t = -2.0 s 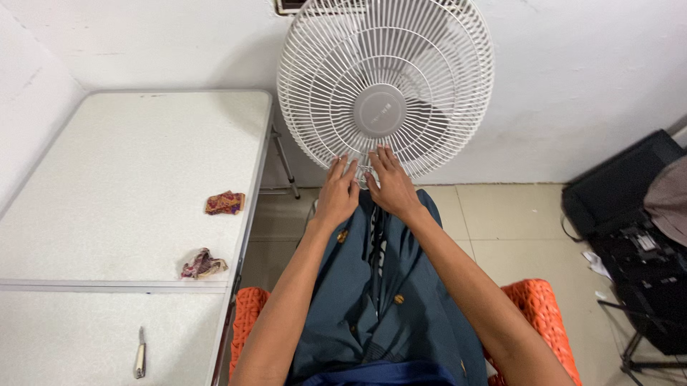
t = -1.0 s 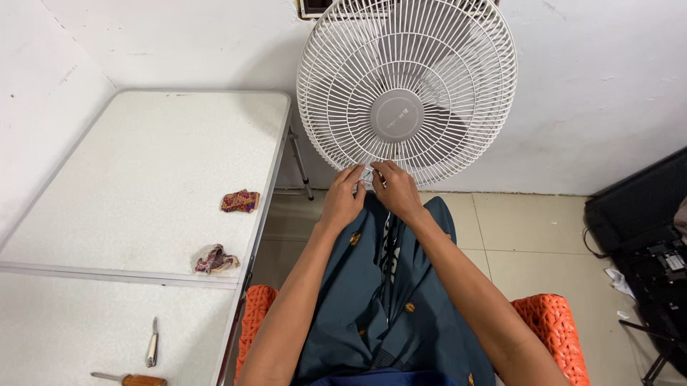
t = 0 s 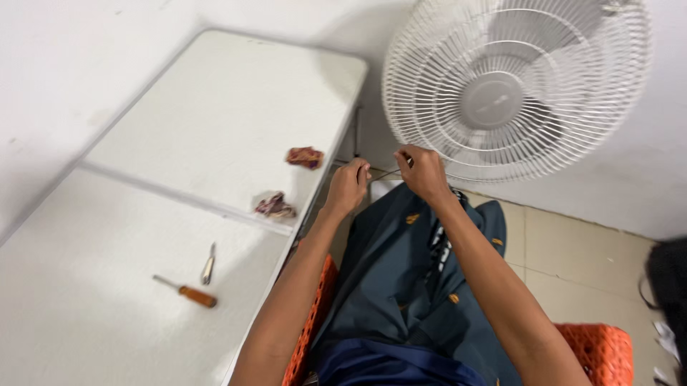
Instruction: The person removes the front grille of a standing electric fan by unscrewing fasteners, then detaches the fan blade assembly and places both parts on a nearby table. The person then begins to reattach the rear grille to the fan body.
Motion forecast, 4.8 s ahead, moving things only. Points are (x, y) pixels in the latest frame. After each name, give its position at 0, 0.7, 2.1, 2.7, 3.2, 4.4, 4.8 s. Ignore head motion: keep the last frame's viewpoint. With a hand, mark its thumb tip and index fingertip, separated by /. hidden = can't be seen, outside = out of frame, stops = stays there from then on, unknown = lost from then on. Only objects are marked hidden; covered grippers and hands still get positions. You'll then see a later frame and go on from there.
small silver folding knife tool: (208, 266) (208, 266) (251, 198) (466, 105) (637, 49) (616, 5) (621, 4)
white standing fan with round grille: (494, 99) (494, 99) (494, 99) (494, 99) (494, 99) (489, 122) (488, 125)
left hand: (366, 165)/(366, 167) (196, 235)/(196, 229) (253, 196)/(257, 190) (392, 138)/(397, 129) (533, 78)/(547, 65) (580, 20)/outside (580, 23)/outside
right hand: (396, 155)/(398, 151) (237, 204)/(241, 198) (261, 196)/(260, 183) (452, 94)/(449, 88) (621, 44)/(629, 20) (606, 11)/outside (608, 11)/outside

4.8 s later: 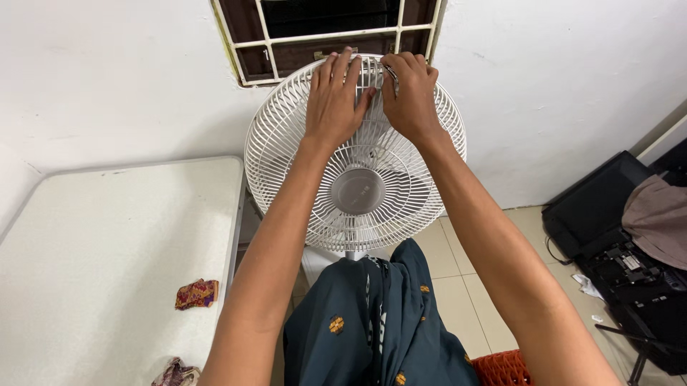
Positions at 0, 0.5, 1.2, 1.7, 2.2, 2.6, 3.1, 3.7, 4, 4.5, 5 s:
small silver folding knife tool: (390, 72) (386, 73) (374, 67) (383, 59) (404, 58) (465, 88) (463, 107) (459, 148) (449, 146) hidden hidden
white standing fan with round grille: (357, 177) (356, 178) (358, 178) (356, 179) (353, 179) (350, 177) (337, 177) (328, 174) stops
left hand: (373, 88)/(356, 59) (372, 93)/(360, 62) (371, 97)/(357, 65) (370, 98)/(356, 68) (365, 97)/(351, 66) (354, 98)/(354, 68) (434, 135)/(431, 98) (429, 123)/(421, 99) (430, 124)/(421, 101) (427, 124)/(420, 102) (431, 137)/(431, 120)
right hand: (387, 76)/(384, 60) (384, 77)/(378, 60) (381, 73)/(373, 58) (380, 55)/(376, 51) (394, 61)/(388, 58) (452, 83)/(455, 72) (451, 98)/(452, 90) (450, 140)/(448, 135) (448, 143)/(446, 134) (443, 144)/(443, 129) (441, 142)/(441, 129)

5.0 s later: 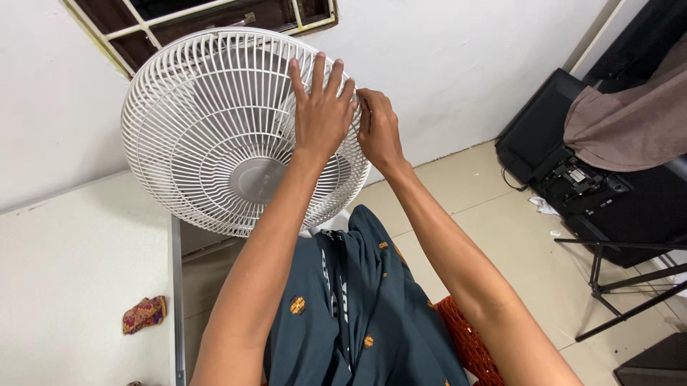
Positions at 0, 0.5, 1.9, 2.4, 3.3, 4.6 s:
small silver folding knife tool: hidden hidden (333, 66) (210, 102) (254, 79) hidden
white standing fan with round grille: (255, 164) (254, 166) (281, 155) (281, 163) (299, 151) (301, 151)
left hand: (355, 101)/(350, 82) (342, 99)/(346, 84) (280, 122)/(285, 100) (180, 142)/(136, 130) (211, 154)/(176, 136) (214, 156)/(179, 136)
right hand: (365, 105)/(361, 90) (364, 101)/(358, 88) (321, 63)/(319, 51) (208, 97)/(193, 88) (245, 75)/(233, 65) (214, 140)/(188, 130)

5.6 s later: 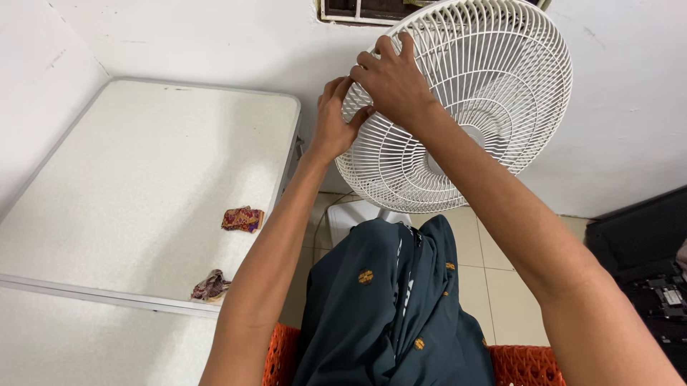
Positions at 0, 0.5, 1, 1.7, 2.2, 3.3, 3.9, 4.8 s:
small silver folding knife tool: hidden hidden hidden (362, 47) (343, 57) (183, 231) (161, 287) (169, 298)
white standing fan with round grille: (453, 135) (453, 135) (452, 136) (453, 141) (446, 138) (357, 178) stops
left hand: (371, 110)/(352, 76) (372, 111)/(349, 75) (372, 111)/(350, 77) (374, 116)/(356, 86) (341, 106)/(330, 82) (165, 229)/(180, 229) (155, 280)/(157, 275) (184, 299)/(178, 292)
right hand: (371, 89)/(360, 74) (380, 73)/(362, 66) (383, 74)/(365, 66) (370, 51)/(361, 47) (339, 59)/(340, 52) (203, 224)/(192, 221) (181, 281)/(172, 276) (188, 289)/(187, 283)

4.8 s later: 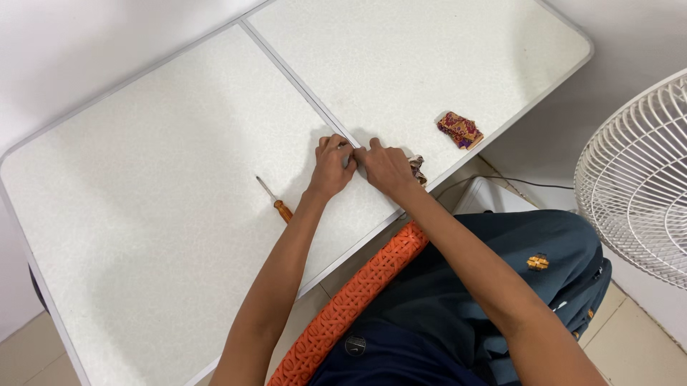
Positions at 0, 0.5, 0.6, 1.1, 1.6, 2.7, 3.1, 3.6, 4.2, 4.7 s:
small silver folding knife tool: (353, 154) (354, 154) (356, 154) (362, 155) (363, 153) (369, 164) (355, 180) stops
white standing fan with round grille: (649, 188) (649, 188) (649, 188) (649, 188) (649, 188) (649, 188) (649, 188) (649, 188) outside outside
left hand: (355, 163)/(355, 155) (355, 164)/(356, 155) (355, 162)/(355, 156) (357, 155)/(358, 150) (361, 154)/(360, 150) (357, 168)/(351, 153) (429, 150)/(432, 126) outside outside outside
right hand: (364, 159)/(365, 153) (366, 159)/(364, 154) (364, 158)/(363, 152) (367, 158)/(367, 156) (366, 160)/(368, 158) (364, 165)/(367, 155) (438, 137)/(440, 127) outside outside outside

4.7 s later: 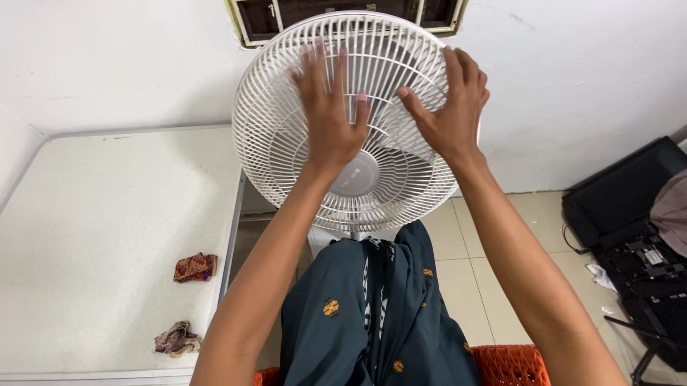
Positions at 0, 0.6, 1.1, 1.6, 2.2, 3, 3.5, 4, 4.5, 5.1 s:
white standing fan with round grille: (353, 157) (340, 160) (326, 158) (320, 151) (317, 149) (320, 147) (314, 148) (312, 142) stops
left hand: (363, 96)/(341, 55) (421, 74)/(419, 52) (452, 141)/(454, 114) (441, 132)/(447, 108) (429, 121)/(433, 109) (446, 133)/(443, 117) (443, 156)/(439, 131) (428, 169)/(441, 113) (423, 164)/(423, 115) (417, 148)/(418, 129)
right hand: (402, 94)/(447, 51) (474, 115)/(464, 104) (458, 125)/(451, 110) (451, 155)/(445, 146) (447, 156)/(443, 152) (450, 157)/(448, 150) (447, 159)/(443, 149) (434, 169)/(429, 161) (431, 165)/(427, 155) (432, 166)/(430, 153)

